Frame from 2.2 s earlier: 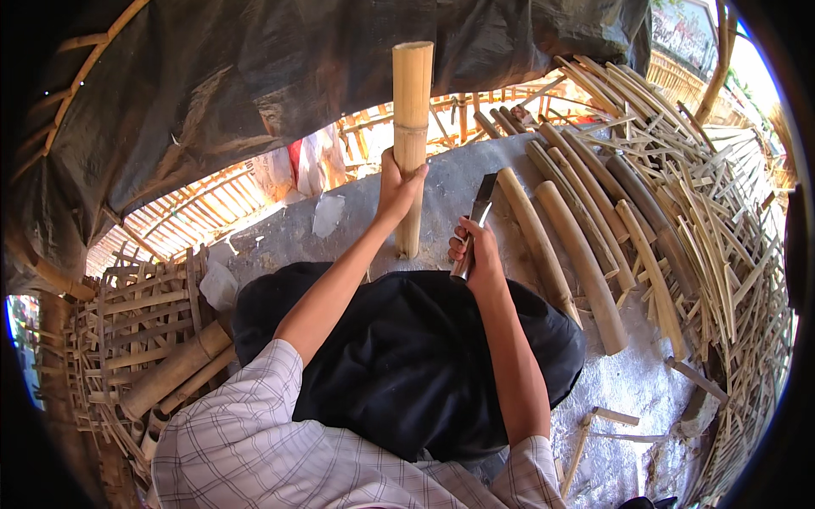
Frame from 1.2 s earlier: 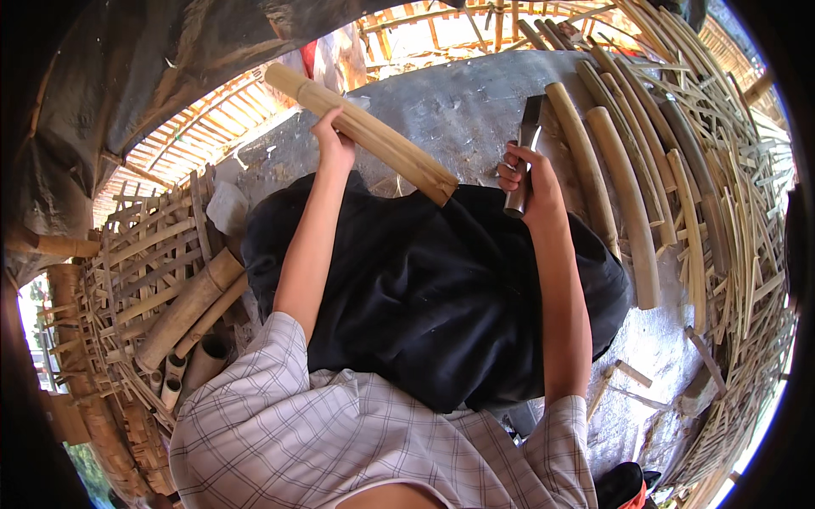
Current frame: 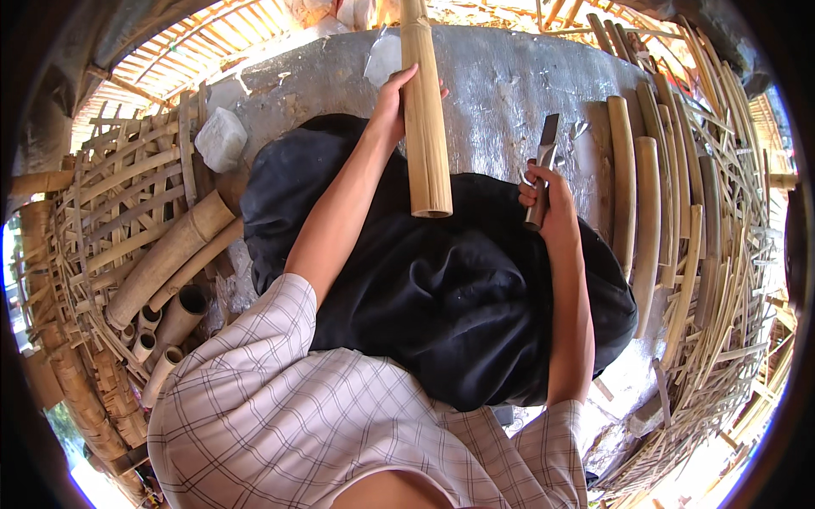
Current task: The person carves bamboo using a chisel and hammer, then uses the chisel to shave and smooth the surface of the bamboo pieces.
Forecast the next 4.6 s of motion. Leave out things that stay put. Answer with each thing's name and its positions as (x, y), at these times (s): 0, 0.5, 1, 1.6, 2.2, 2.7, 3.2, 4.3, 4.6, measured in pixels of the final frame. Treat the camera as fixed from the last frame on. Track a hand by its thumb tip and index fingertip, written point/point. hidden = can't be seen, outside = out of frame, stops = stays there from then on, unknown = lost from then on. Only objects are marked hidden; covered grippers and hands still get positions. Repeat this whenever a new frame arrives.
pale shaved bamboo tube: (423, 95) (436, 94) (459, 106) (474, 112) (468, 90) (463, 96) (465, 89) outside outside
metal chisel knife: (544, 163) (485, 158) (481, 185) (489, 188) (487, 176) (488, 185) (488, 179) (554, 140) (594, 146)
left hand: (414, 63)/(432, 72) (431, 67)/(435, 68) (458, 79)/(454, 68) (476, 104)/(475, 73) (492, 112)/(452, 60) (469, 102)/(466, 67) (486, 104)/(461, 71) outside outside
right hand: (535, 168)/(535, 166) (462, 182)/(480, 170) (447, 203)/(475, 180) (454, 199)/(484, 175) (456, 195)/(482, 166) (469, 196)/(477, 169) (460, 198)/(483, 162) (513, 176)/(540, 142) (557, 164)/(573, 147)

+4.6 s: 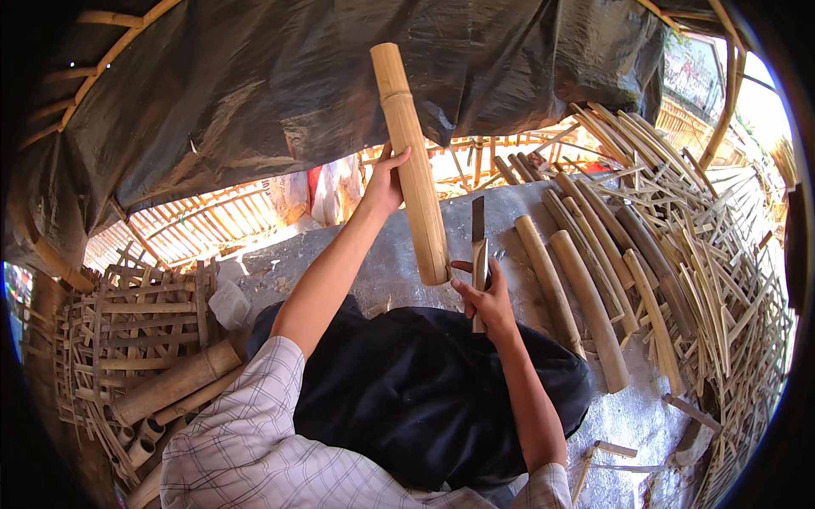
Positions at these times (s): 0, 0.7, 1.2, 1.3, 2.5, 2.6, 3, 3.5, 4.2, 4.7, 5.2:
pale shaved bamboo tube: (411, 165) (440, 216) (453, 223) (456, 223) (453, 228) (453, 233) (458, 233) (461, 232) (461, 229) (468, 227) (428, 247)
metal chisel knife: (480, 258) (470, 257) (468, 260) (485, 256) (506, 206) (509, 205) (531, 210) (567, 190) (600, 133) (535, 182) (407, 207)
left hand: (411, 147)/(414, 134) (451, 264)/(461, 222) (460, 145)/(470, 133) (468, 146)/(475, 131) (435, 159)/(458, 143) (439, 163)/(459, 146) (446, 162)/(467, 151) (447, 153)/(478, 147) (437, 149)/(480, 154) (467, 145)/(477, 144) (432, 205)/(431, 200)
right hand: (455, 282)/(469, 267) (438, 275)/(472, 259) (442, 279)/(470, 263) (460, 275)/(478, 261) (501, 256)/(521, 219) (498, 250)/(517, 224) (526, 247)/(555, 237) (550, 235)/(576, 236) (573, 177)/(584, 174) (535, 230)/(560, 224) (463, 183)/(456, 182)

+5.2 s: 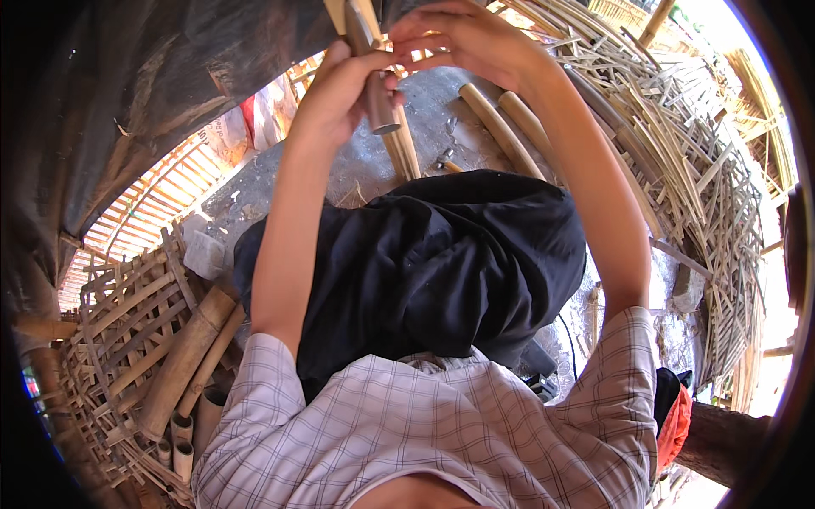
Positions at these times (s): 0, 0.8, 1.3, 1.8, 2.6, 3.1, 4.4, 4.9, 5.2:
pale shaved bamboo tube: (388, 108) (381, 86) (381, 86) (381, 86) (381, 86) (381, 86) (363, 88) (376, 72) (375, 58)
metal chisel knife: (367, 57) (289, 22) (294, 24) (285, 22) (297, 28) (299, 35) (271, 75) (325, 62) (320, 53)
bamboo stick mallet: (504, 134) (507, 141) (546, 108) hidden outside (423, 8) (441, 87) (440, 101) (483, 31)
left hand: (391, 48)/(387, 48) (267, 55)/(259, 49) (265, 58)/(262, 49) (260, 53)/(255, 47) (264, 59)/(261, 50) (272, 73)/(265, 71) (270, 103)/(258, 104) (303, 96)/(309, 73) (294, 87)/(292, 71)
right hand: (416, 26)/(406, 33) (547, 198)/(554, 195) (609, 125)/(597, 101) unknown

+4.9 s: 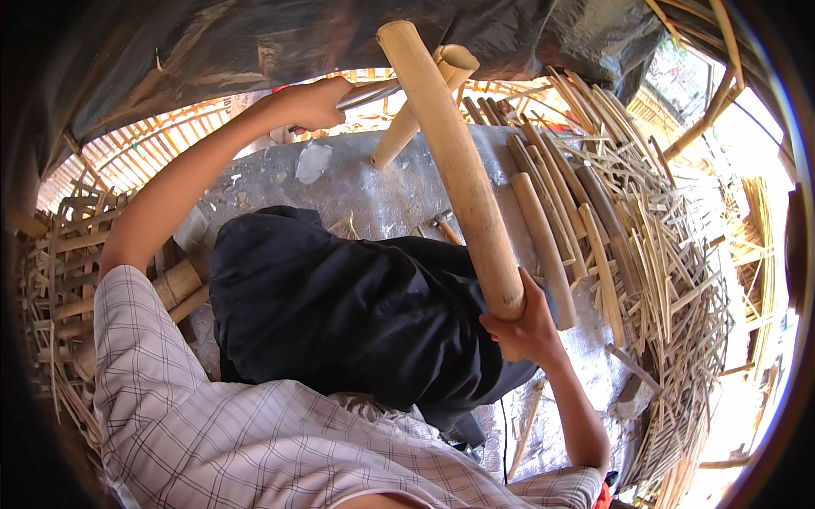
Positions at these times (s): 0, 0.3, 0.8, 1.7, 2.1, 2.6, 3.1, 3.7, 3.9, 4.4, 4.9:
pale shaved bamboo tube: (411, 117) (416, 104) (406, 94) (385, 80) (383, 89) (399, 89) (412, 97) (406, 99) (415, 99) (406, 94) (422, 101)
metal chisel knife: (369, 92) (368, 81) (350, 77) (331, 70) (333, 65) (348, 73) (365, 78) (355, 90) (367, 85) (345, 88) (373, 91)
bamboo stick mallet: (461, 172) (527, 125) (412, 125) (385, 121) (397, 90) (401, 95) (521, 76) (413, 121) (477, 82) (378, 113) (495, 70)
left hand: (337, 117)/(350, 95) (332, 105)/(336, 86) (319, 91)/(321, 78) (302, 89)/(299, 80) (299, 87)/(293, 82) (317, 93)/(317, 80) (329, 100)/(324, 82) (320, 114)/(316, 96) (330, 105)/(329, 89) (322, 115)/(319, 106) (338, 116)/(334, 111)
right hand: (483, 315)/(499, 280) (540, 283)/(561, 225) (442, 243)/(465, 213) (403, 233)/(426, 208) (430, 216)/(442, 181) (434, 206)/(459, 175) (501, 158)/(525, 129) (438, 227)/(452, 205) (486, 191)/(494, 164) (429, 214)/(446, 187) (483, 157)/(507, 127)

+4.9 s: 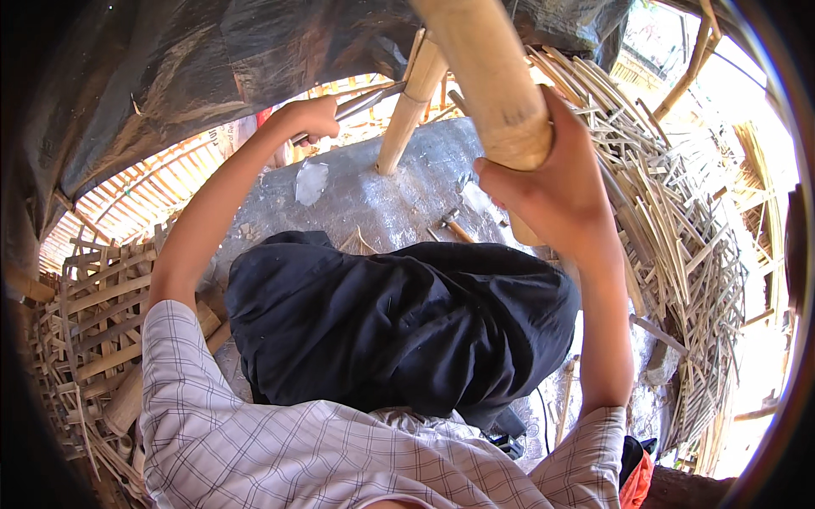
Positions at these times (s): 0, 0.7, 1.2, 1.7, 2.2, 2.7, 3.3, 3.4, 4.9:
pale shaved bamboo tube: (411, 104) (396, 112) (353, 100) (350, 110) (392, 101) (393, 100) (398, 97) (399, 97) (387, 95)
metal chisel knife: (360, 103) (340, 122) (298, 111) (291, 150) (335, 119) (337, 116) (339, 133) (340, 131) (333, 142)
bamboo stick mallet: (490, 70) (398, 113) (512, 58) (343, 142) (425, 76) (518, 83) (401, 140) (402, 134) (458, 95)
left hand: (329, 134)/(324, 130) (324, 158)/(307, 153) (284, 153)/(275, 153) (274, 189)/(269, 183) (322, 152)/(311, 150) (312, 150)/(311, 145) (310, 165)/(305, 165) (311, 162)/(306, 161) (313, 169)/(307, 171)
right hand: (493, 163)/(510, 128) (457, 214)/(471, 184) (429, 56)/outside (413, 216)/(423, 183) (440, 170)/(453, 131) (497, 150)/(510, 121) (432, 222)/(441, 203) (432, 216)/(440, 197) (428, 164)/(461, 138)

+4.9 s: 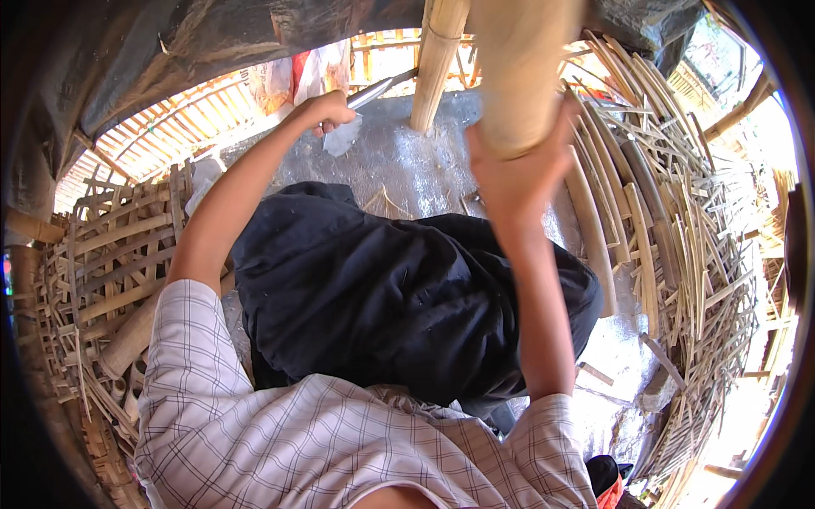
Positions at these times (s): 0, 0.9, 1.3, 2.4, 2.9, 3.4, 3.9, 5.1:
pale shaved bamboo tube: (437, 51) (446, 57) (492, 63) (492, 63) (537, 133) (507, 121) (410, 90) (498, 125)
metal chisel knife: (371, 93) (377, 98) (355, 145) (484, 90) (521, 120) (472, 106) (395, 111) (469, 139)
bamboo stick mallet: (525, 64) (554, 73) (427, 155) (573, 137) (615, 166) (578, 138) (536, 166) (525, 170)
left hand: (345, 119)/(339, 121) (350, 121)/(341, 124) (325, 144)/(322, 138) (472, 107)/(464, 96) (510, 135)/(510, 122) (472, 136)/(465, 121) (418, 136)/(409, 117) (464, 176)/(456, 148)
right hand: (477, 135)/(519, 113) (510, 128)/(530, 108) (439, 215)/(453, 209) (522, 172)/(526, 174) (573, 177)/(567, 174) (541, 174)/(536, 170) (523, 226)/(540, 219) (479, 161)/(477, 148)

